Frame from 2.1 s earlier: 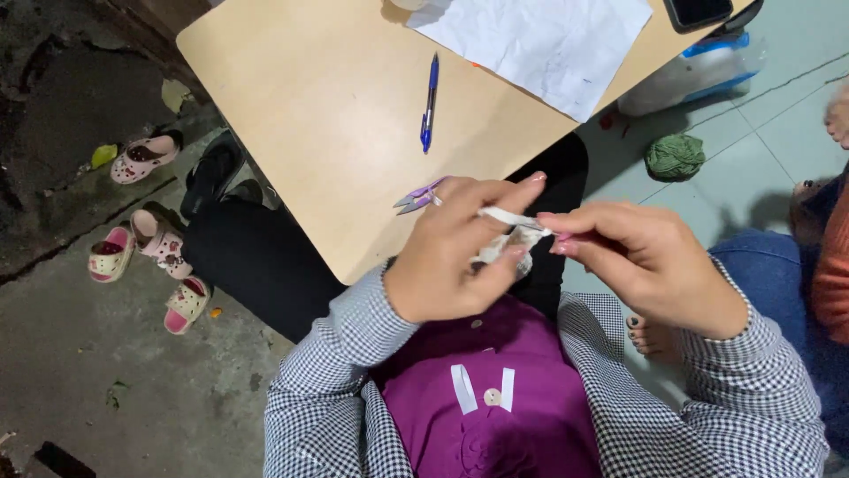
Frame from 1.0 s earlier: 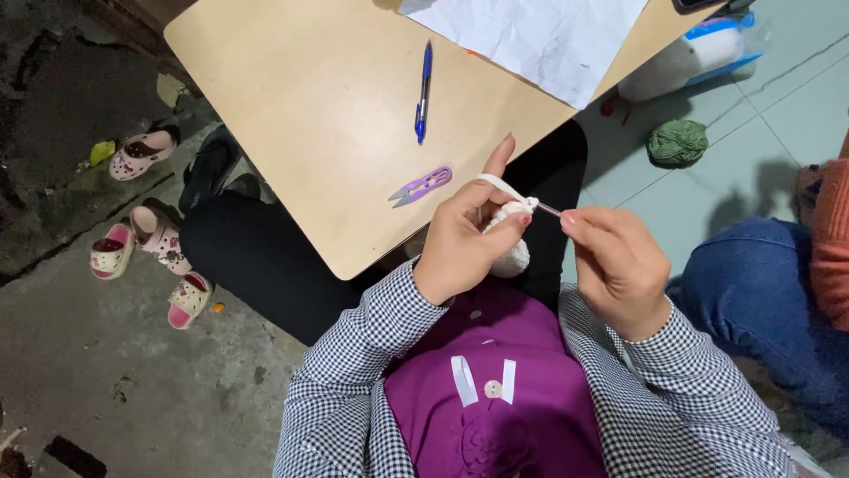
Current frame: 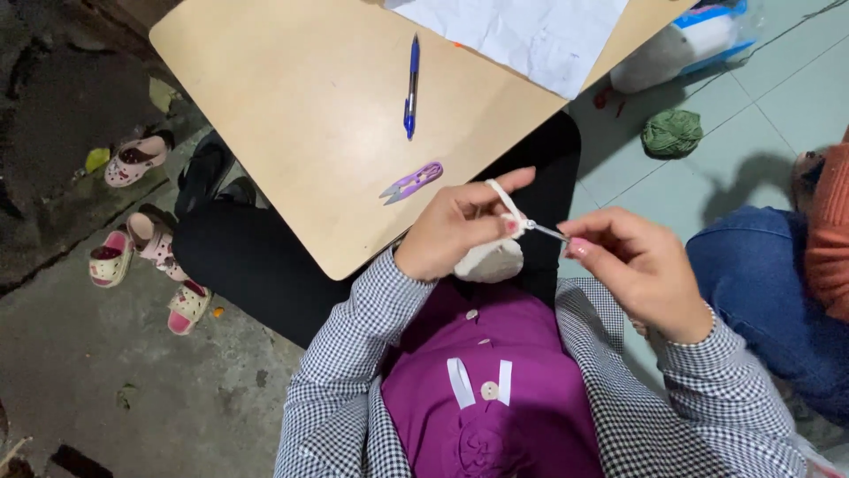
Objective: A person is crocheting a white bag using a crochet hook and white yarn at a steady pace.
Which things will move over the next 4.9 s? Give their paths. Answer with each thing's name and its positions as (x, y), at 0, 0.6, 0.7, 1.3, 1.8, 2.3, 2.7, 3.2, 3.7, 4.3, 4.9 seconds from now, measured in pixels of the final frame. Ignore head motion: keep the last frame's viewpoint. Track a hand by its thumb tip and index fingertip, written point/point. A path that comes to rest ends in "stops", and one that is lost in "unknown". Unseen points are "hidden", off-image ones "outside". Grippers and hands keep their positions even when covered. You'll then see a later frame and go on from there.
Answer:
white crocheted bag with yarn: (492, 256) (485, 240) (485, 240) (484, 232) (480, 232) (491, 226) (488, 238) (485, 240) (470, 240) (479, 237) (481, 234)
pink-handled crochet hook: (566, 239) (576, 265) (578, 261) (547, 264) (551, 270) (591, 276) (556, 328) (542, 269) (480, 265) (496, 231) (516, 224)
left hand: (515, 228)/(522, 222) (553, 281)/(550, 275) (552, 279)/(549, 277) (539, 269)/(544, 270) (529, 278)/(535, 287) (526, 272)/(544, 241) (506, 312)/(542, 277) (439, 265)/(462, 242) (473, 299)/(449, 218) (449, 251)/(451, 231) (499, 242)/(490, 193)
right hand: (571, 247)/(561, 227) (576, 254)/(566, 269) (581, 252)/(573, 269) (556, 258)/(550, 265) (555, 259)/(548, 280) (537, 287)/(550, 256) (528, 299)/(530, 309) (527, 281)/(513, 267) (523, 268)/(491, 248) (516, 238)/(490, 214) (522, 232)/(511, 208)

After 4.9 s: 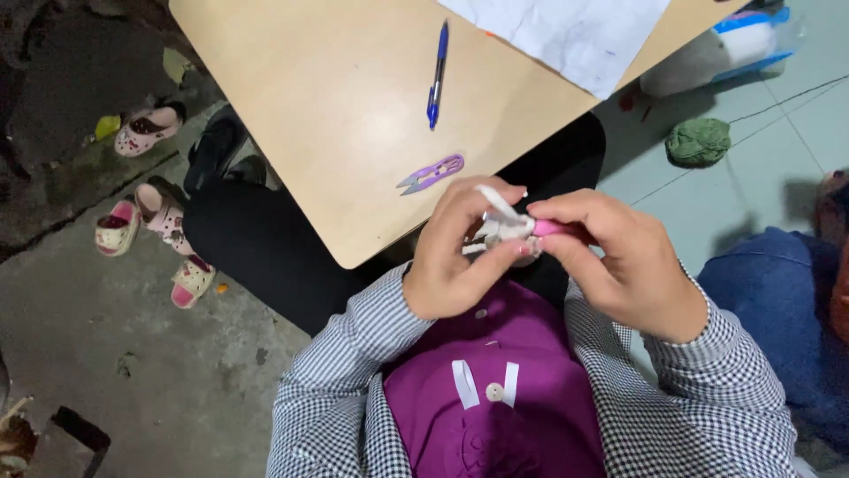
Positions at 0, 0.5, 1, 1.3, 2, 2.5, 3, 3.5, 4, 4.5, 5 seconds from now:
white crocheted bag with yarn: (504, 236) (514, 245) (516, 248) (521, 253) (518, 239) (521, 230) (517, 228) (516, 223) (531, 211) (541, 237) (545, 228)
pink-handled crochet hook: (541, 228) (542, 217) (555, 229) (552, 235) (592, 244) (564, 236) (538, 229) (554, 236) (596, 236) (588, 241) (569, 242)
left hand: (524, 247)/(518, 195) (525, 235)/(522, 188) (530, 238)/(537, 195) (537, 249)/(551, 200) (526, 238)/(530, 202) (526, 229)/(522, 204) (528, 227)/(519, 185) (525, 221)/(524, 182) (534, 215)/(547, 191) (545, 244)/(566, 210) (552, 239)/(564, 207)
right hand: (547, 237)/(538, 211) (546, 222)/(535, 202) (560, 235)/(546, 213) (609, 246)/(558, 230) (605, 243)/(543, 221) (573, 236)/(537, 208) (542, 234)/(543, 217) (564, 230)/(542, 204) (604, 237)/(548, 207) (597, 257)/(570, 226) (570, 252)/(562, 209)

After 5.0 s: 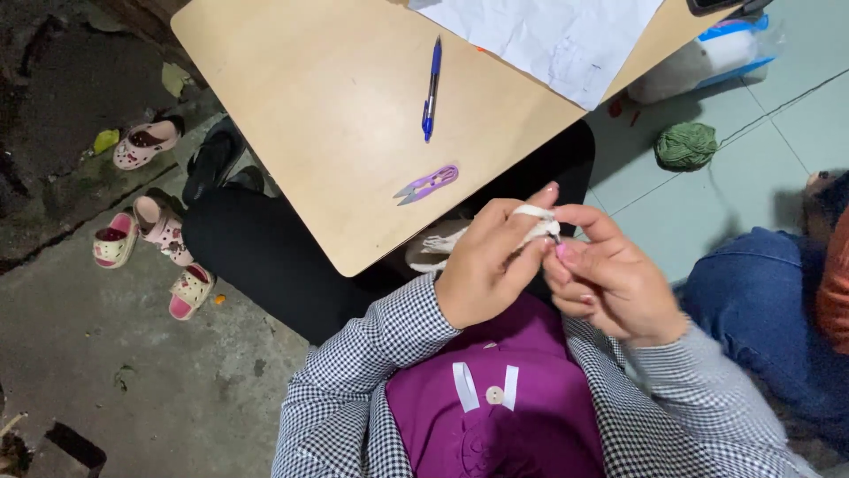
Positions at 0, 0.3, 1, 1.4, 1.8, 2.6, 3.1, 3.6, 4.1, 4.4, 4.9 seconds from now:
white crocheted bag with yarn: (536, 232) (517, 234) (522, 249) (531, 259) (533, 259) (485, 244) (513, 264) (509, 257) (511, 263) (620, 226) (578, 250)
pink-handled crochet hook: (560, 246) (556, 240) (572, 252) (585, 265) (559, 241) (585, 229) (584, 250) (572, 242) (572, 256) (695, 223) (645, 193)
left hand: (543, 243)/(554, 211) (531, 241)/(534, 225) (530, 260)/(541, 256) (541, 266)/(564, 240) (548, 269)/(550, 269) (554, 264)/(550, 264) (552, 280)/(555, 215) (514, 262)/(525, 190) (529, 277)/(538, 200) (617, 253)/(632, 172) (564, 220)/(572, 205)
right hand: (561, 255)/(552, 214) (559, 247)/(558, 230) (615, 258)/(581, 254) (597, 269)/(580, 248) (576, 248)/(562, 239) (601, 227)/(596, 225) (544, 270)/(553, 254) (551, 268)/(535, 247) (564, 259)/(526, 240) (663, 245)/(650, 192) (616, 218)/(632, 147)

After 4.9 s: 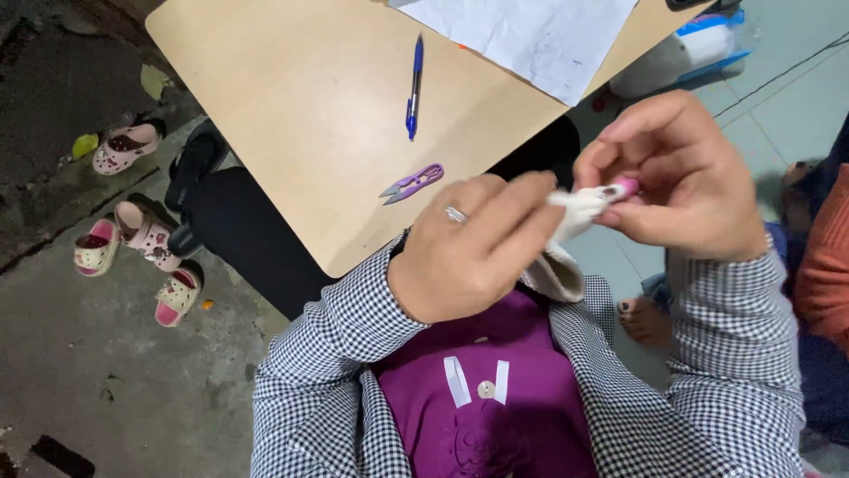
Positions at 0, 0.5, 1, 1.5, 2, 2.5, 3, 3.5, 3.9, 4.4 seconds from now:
white crocheted bag with yarn: (560, 246) (523, 244) (518, 249) (508, 247) (505, 258) (514, 241) (486, 214) (507, 225) (511, 232) (515, 254)
pink-handled crochet hook: (624, 187) (566, 172) (551, 181) (537, 176) (541, 201) (621, 240) (613, 242) (563, 234) (546, 234) (537, 224)
left hand: (544, 216)/(552, 200) (547, 210)/(517, 123) (531, 208)/(526, 193) (517, 202)/(509, 187) (524, 222)/(511, 210) (544, 246)/(518, 244) (542, 239)/(554, 230) (547, 229)/(544, 223) (539, 228)/(538, 209) (530, 220)/(521, 210)
right hand: (597, 212)/(610, 142) (570, 183)/(565, 165) (556, 188)/(538, 158) (539, 180)/(524, 151) (619, 194)/(546, 196) (659, 236)/(568, 235) (621, 238)/(570, 228) (577, 236)/(556, 218) (553, 242)/(548, 222) (540, 229)/(542, 210)

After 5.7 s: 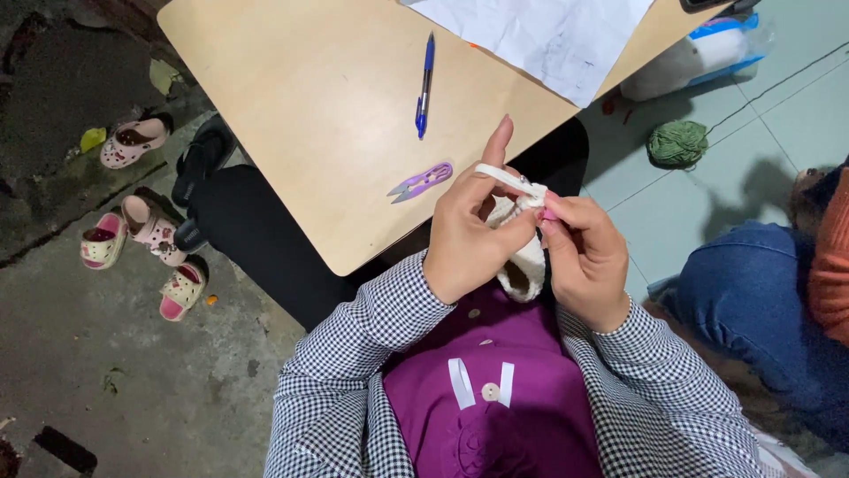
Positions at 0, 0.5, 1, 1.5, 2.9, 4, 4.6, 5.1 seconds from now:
white crocheted bag with yarn: (521, 252) (517, 252) (517, 253) (517, 257) (529, 265) (519, 257) (537, 261) (589, 260)
pink-handled crochet hook: (547, 212) (546, 209) (552, 206) (548, 219) (541, 228) (565, 227) (724, 257) (657, 198)
left hand: (532, 210)/(520, 201) (524, 209)/(522, 193) (532, 209)/(532, 189) (520, 213)/(534, 195) (518, 187)/(546, 171) (566, 180)/(576, 220) (647, 183)/(649, 206) (636, 213)/(658, 178)
right hand: (546, 221)/(545, 199) (547, 214)/(544, 194) (573, 217)/(547, 193) (551, 228)/(545, 197) (565, 244)/(539, 221) (583, 246)/(556, 211) (712, 279)/(649, 237) (709, 239)/(665, 183)

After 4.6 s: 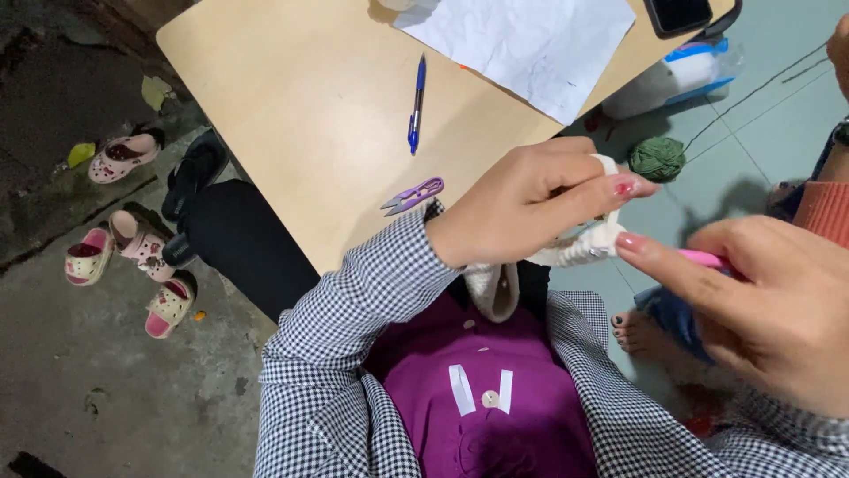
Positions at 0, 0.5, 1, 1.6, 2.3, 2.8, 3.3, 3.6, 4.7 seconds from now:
white crocheted bag with yarn: (524, 266) (573, 265) (561, 214) (536, 226) (542, 245) (540, 259) (541, 260) (543, 266) (571, 209)
pink-handled crochet hook: (696, 259) (634, 205) (607, 226) (574, 232) (592, 247) (594, 264) (586, 257) (579, 251) (609, 206)
left hand: (622, 190)/(625, 211) (614, 218)/(633, 186) (567, 218)/(578, 207) (554, 231)/(540, 213) (550, 258)/(563, 180) (547, 266)/(558, 248) (566, 267)/(573, 223) (553, 272)/(579, 208) (580, 221)/(583, 157)
right hand: (687, 281)/(627, 241) (683, 243)/(641, 191) (614, 242)/(584, 192) (570, 235)/(573, 213) (611, 256)/(600, 248) (615, 275)/(602, 265) (592, 264)/(582, 243) (587, 263)/(575, 242) (618, 220)/(614, 198)

